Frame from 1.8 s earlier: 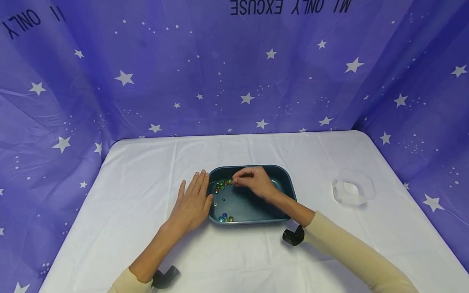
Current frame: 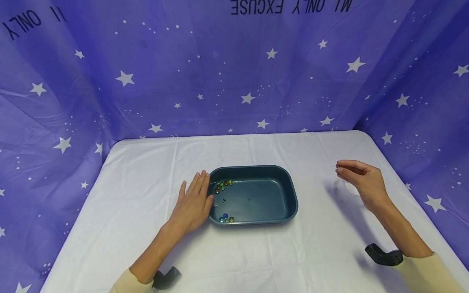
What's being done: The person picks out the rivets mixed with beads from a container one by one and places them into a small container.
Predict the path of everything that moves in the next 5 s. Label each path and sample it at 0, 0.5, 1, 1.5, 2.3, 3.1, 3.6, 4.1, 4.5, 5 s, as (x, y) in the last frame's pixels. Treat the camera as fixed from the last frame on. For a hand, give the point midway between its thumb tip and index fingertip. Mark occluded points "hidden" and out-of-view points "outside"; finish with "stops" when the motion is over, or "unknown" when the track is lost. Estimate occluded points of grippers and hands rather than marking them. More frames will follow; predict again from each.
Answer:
small metal rivet: (336, 166) (358, 172) hidden hidden hidden hidden hidden hidden hidden hidden
right hand: (338, 168) (360, 173) unknown

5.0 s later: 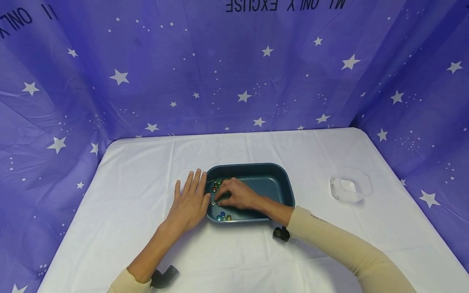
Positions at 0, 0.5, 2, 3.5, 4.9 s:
small metal rivet: (216, 202) (216, 202) (217, 192) (283, 165) (350, 173)
right hand: (215, 204) (215, 205) (216, 196) (285, 165) (352, 176)

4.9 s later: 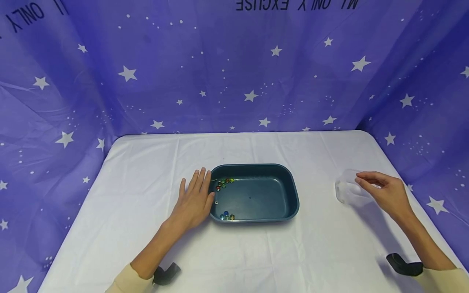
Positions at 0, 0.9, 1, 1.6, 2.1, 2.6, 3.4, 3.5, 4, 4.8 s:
right hand: (358, 179) (363, 180) (363, 181) (357, 176) (305, 169) (251, 177) (220, 192) (218, 193) (217, 201) (215, 203)

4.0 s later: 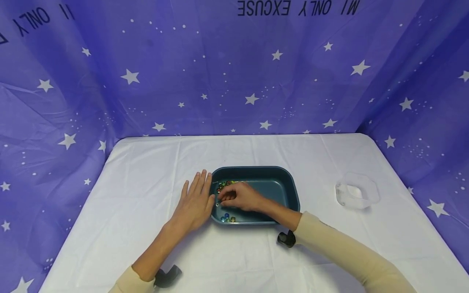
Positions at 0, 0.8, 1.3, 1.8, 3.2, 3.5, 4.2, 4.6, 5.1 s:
small metal rivet: (218, 204) (218, 204) (218, 203) (219, 192) (263, 171) (286, 167) (341, 170) (357, 174) (359, 176)
right hand: (218, 203) (216, 205) (216, 205) (220, 195) (263, 173) (288, 168) (345, 173) (362, 177) (363, 178)

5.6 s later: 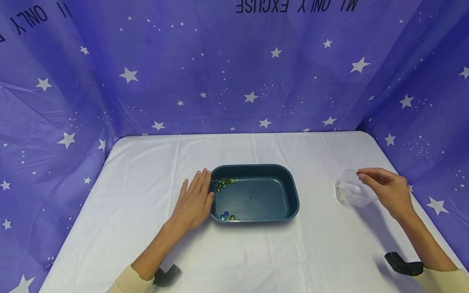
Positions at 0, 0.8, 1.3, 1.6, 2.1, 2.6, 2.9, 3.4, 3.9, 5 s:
right hand: (361, 176) (314, 169) (261, 170) (240, 173) (220, 182) stops

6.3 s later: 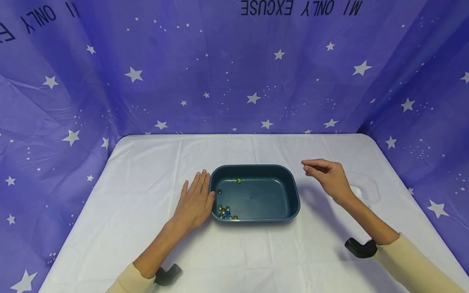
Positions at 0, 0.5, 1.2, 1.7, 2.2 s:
small metal rivet: (302, 164) (346, 169) (364, 176) (366, 176) hidden
right hand: (304, 166) (348, 171) (365, 178) (367, 177) unknown

